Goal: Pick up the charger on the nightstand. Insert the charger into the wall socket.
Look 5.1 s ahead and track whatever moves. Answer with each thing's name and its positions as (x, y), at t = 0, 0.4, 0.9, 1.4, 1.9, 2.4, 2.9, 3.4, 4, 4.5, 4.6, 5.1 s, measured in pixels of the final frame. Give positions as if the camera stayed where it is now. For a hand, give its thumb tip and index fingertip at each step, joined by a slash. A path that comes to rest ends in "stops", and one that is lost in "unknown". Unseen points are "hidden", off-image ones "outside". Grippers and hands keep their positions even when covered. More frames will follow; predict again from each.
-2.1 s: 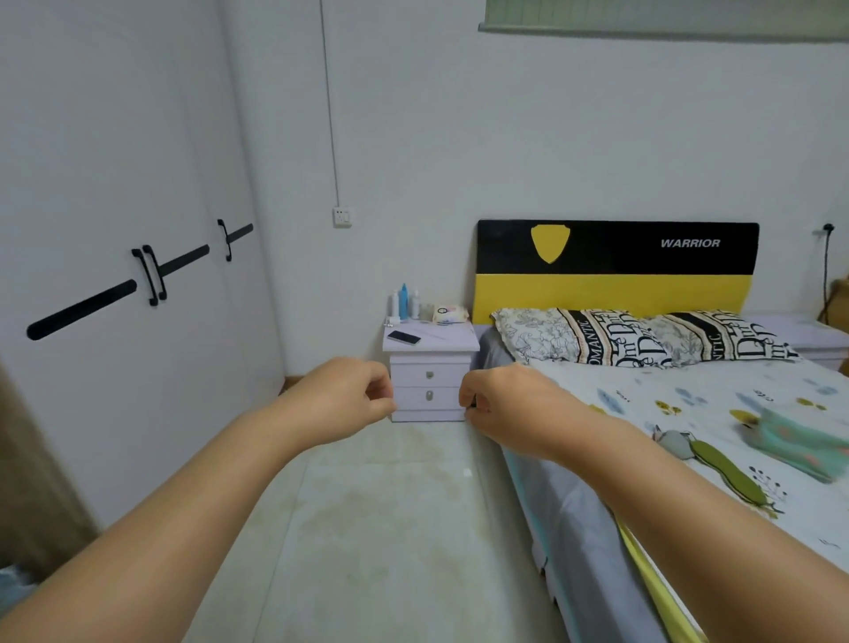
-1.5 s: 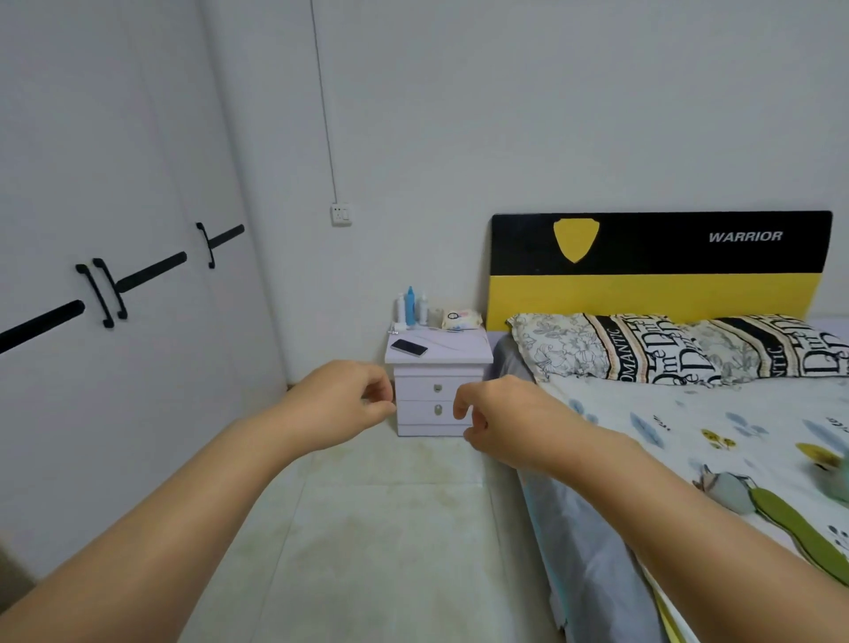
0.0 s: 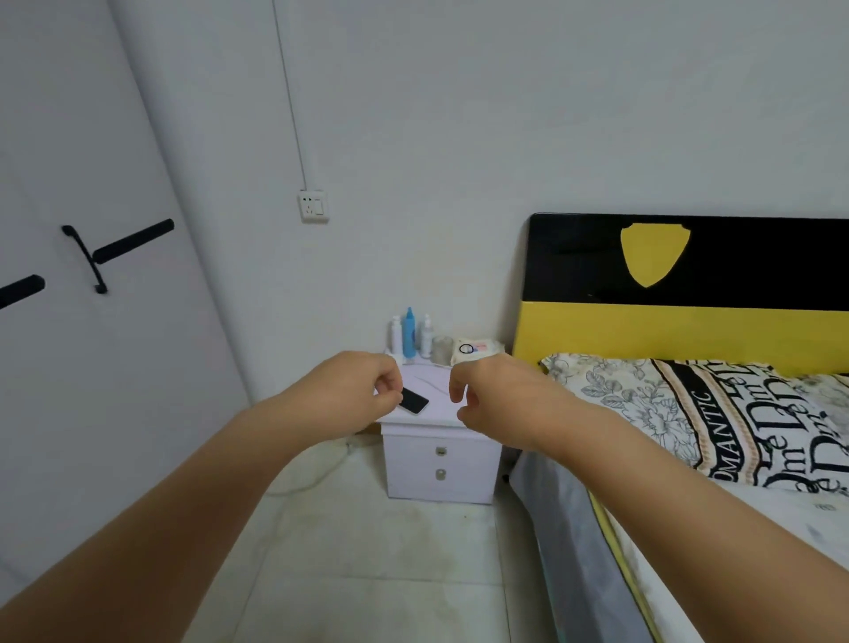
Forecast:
white charger adapter: hidden hidden hidden (394, 359) (394, 359) (394, 359) (394, 359) (391, 360) (390, 342) (367, 278) (360, 266) (318, 221)
white charging cable: hidden (458, 391) (458, 391) (458, 391) (458, 391) (458, 391) (458, 391) (458, 391) (458, 391) (409, 320) (399, 305) (338, 262)
left hand: (398, 390)/(401, 394) (386, 308)/(388, 313) (393, 275)/(395, 280) (383, 261)/(383, 263) (369, 265)/(371, 270) (365, 304)/(366, 308) (370, 339)/(370, 341) (374, 361)/(374, 362) (371, 350)/(371, 349) (355, 295)/(357, 292) (350, 285)/(351, 282) (318, 246)/(320, 254)
right hand: (461, 399)/(448, 392) (425, 311)/(418, 309) (427, 269)/(420, 274) (410, 264)/(402, 267) (395, 270)/(391, 273) (395, 306)/(392, 308) (397, 341)/(396, 343) (393, 362)/(395, 352) (388, 345)/(392, 335) (361, 282)/(370, 278) (353, 270)/(363, 267) (312, 224)/(320, 233)

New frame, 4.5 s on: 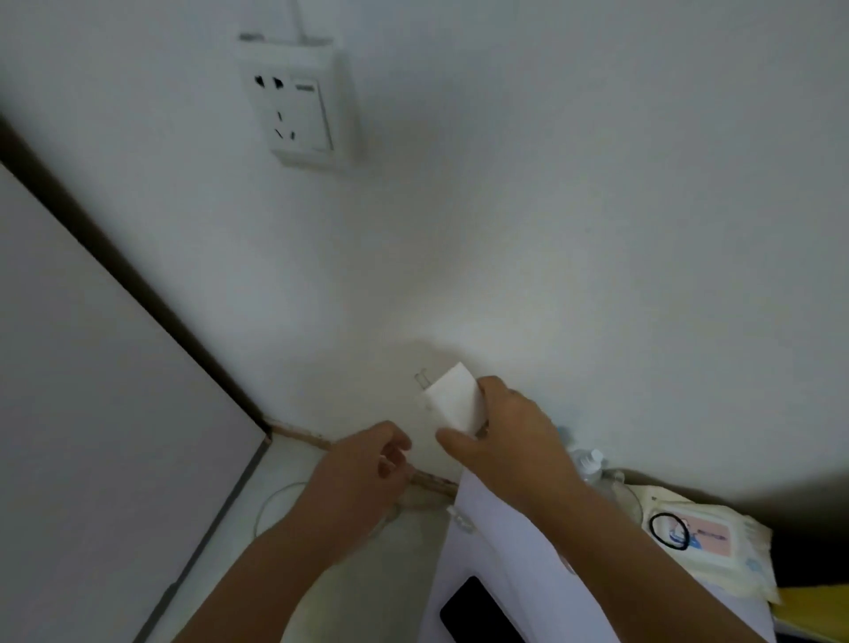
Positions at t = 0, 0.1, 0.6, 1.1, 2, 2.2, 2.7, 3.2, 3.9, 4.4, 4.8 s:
white charger adapter: (455, 399) (440, 376) (273, 222) (216, 120) (247, 109) (250, 105) (252, 102) (256, 104) (253, 101) (245, 96) (245, 107)
white charging cable: (571, 580) (551, 547) (378, 443) (293, 360) (232, 368) (242, 364) (249, 365) (324, 201) (209, 403) (250, 347) (290, 306)
left hand: (409, 457)/(415, 448) (391, 445)/(396, 435) (260, 348)/(274, 369) (200, 276)/(187, 314) (203, 161)/(217, 216) (211, 149)/(229, 208) (243, 163)/(219, 198) (227, 130)/(199, 175) (216, 113)/(203, 166) (220, 124)/(204, 164) (204, 274)/(184, 288)
right hand: (434, 424)/(465, 385) (410, 403)/(449, 362) (232, 241)/(285, 271) (182, 121)/(201, 176) (211, 98)/(221, 157) (217, 96)/(221, 156) (236, 103)/(235, 144) (229, 97)/(230, 139) (233, 90)/(222, 129) (219, 69)/(213, 138) (246, 202)/(222, 233)

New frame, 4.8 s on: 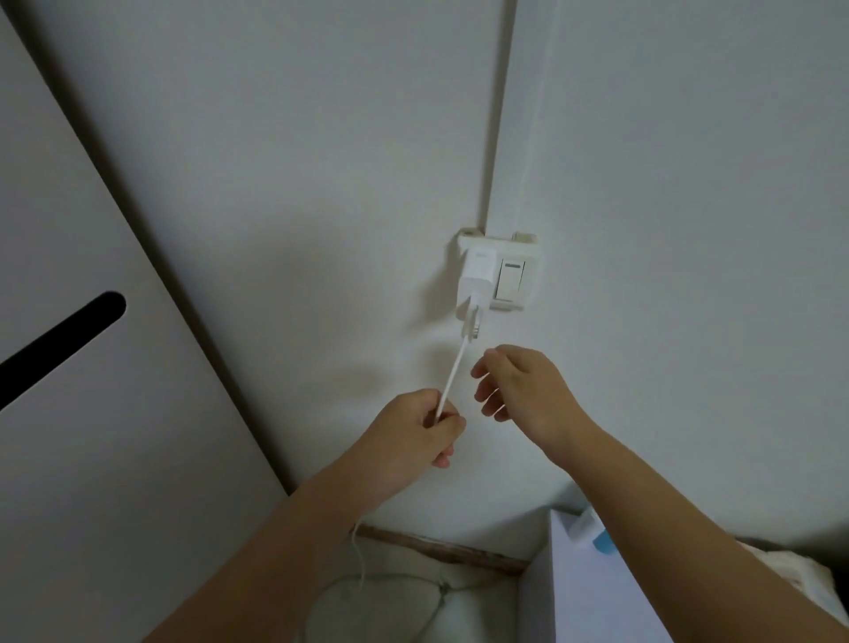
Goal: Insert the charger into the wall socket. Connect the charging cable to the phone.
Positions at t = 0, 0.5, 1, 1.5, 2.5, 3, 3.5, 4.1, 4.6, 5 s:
white charging cable: (439, 414) (429, 471) (386, 558) outside outside outside outside outside outside outside
black smartphone: hidden outside outside outside outside outside outside outside (569, 627) (571, 618)
left hand: (461, 412)/(463, 427) (439, 467)/(448, 511) (378, 430)/(383, 462) outside/(485, 599) outside outside outside outside (516, 581)/(525, 579) (517, 570)/(528, 571)
right hand: (487, 353)/(471, 378) (392, 595)/(390, 560) (538, 637)/outside (614, 610)/(606, 626) outside (600, 631)/(593, 636) outside outside outside outside

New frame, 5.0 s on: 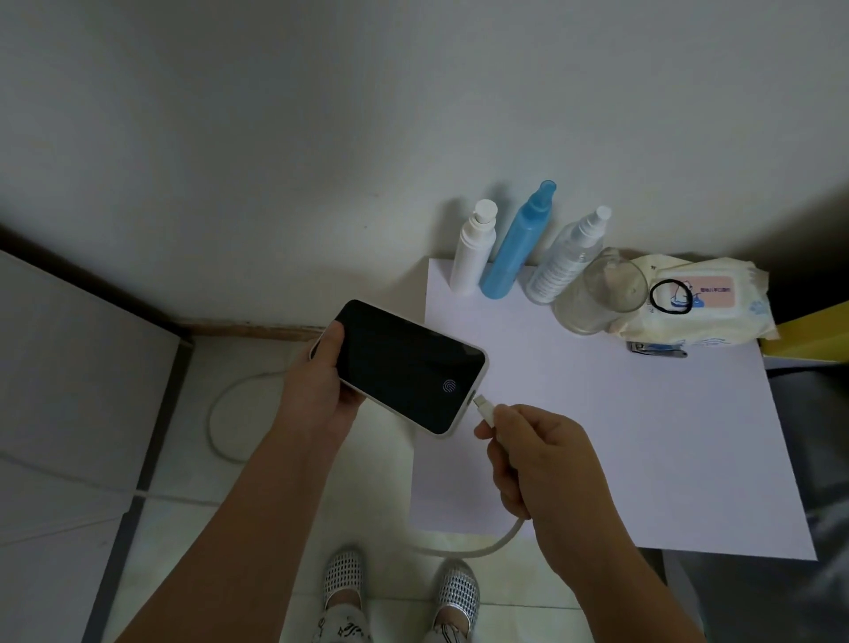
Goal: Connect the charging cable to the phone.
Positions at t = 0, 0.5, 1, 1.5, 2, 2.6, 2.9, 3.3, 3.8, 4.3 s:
white charging cable: (418, 549) (426, 555) (433, 551) (398, 595) (366, 614) (380, 591) (395, 595) (417, 588) (418, 571) (424, 563)
black smartphone: (402, 366) (408, 367) (416, 370) (425, 374) (446, 407) (476, 393) (478, 407) (488, 415) stops
left hand: (341, 323)/(358, 322) (350, 309)/(358, 321) (357, 308)/(361, 327) (384, 293)/(379, 314) (377, 291)/(418, 320) (433, 356)/(463, 322) (440, 378)/(461, 330) (449, 393)/(469, 349) (448, 389)/(454, 365) (446, 388)/(455, 386)
right hand: (497, 409)/(472, 445) (488, 416)/(475, 453) (496, 424)/(476, 438) (484, 471)/(452, 432) (498, 432)/(457, 444) (515, 429)/(500, 379) (512, 446)/(496, 394) (523, 457)/(505, 404) (516, 441)/(505, 405) (519, 432)/(513, 404)

